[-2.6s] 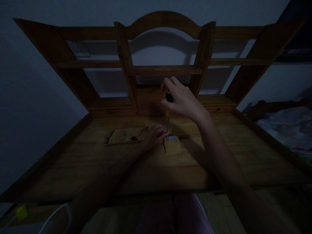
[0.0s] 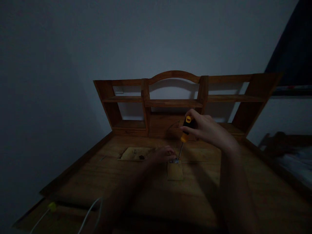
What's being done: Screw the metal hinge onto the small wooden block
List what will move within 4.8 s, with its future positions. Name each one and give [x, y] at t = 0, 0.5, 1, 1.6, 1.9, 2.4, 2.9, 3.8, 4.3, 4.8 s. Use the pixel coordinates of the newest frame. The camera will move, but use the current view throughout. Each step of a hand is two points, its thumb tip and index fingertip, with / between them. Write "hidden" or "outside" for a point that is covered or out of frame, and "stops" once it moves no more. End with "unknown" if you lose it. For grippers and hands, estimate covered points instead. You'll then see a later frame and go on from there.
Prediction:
black and yellow screwdriver: [184, 136] [181, 136] [181, 138] [180, 138] [181, 138] [180, 137] [179, 137] [181, 138] [178, 137] [177, 137]
right hand: [182, 128]/[186, 122] [180, 130]/[184, 124] [179, 131]/[183, 125] [177, 130]/[182, 124] [178, 130]/[185, 126] [176, 130]/[184, 126] [174, 128]/[181, 125] [179, 129]/[180, 125] [172, 126]/[178, 121] [175, 129]/[176, 123]

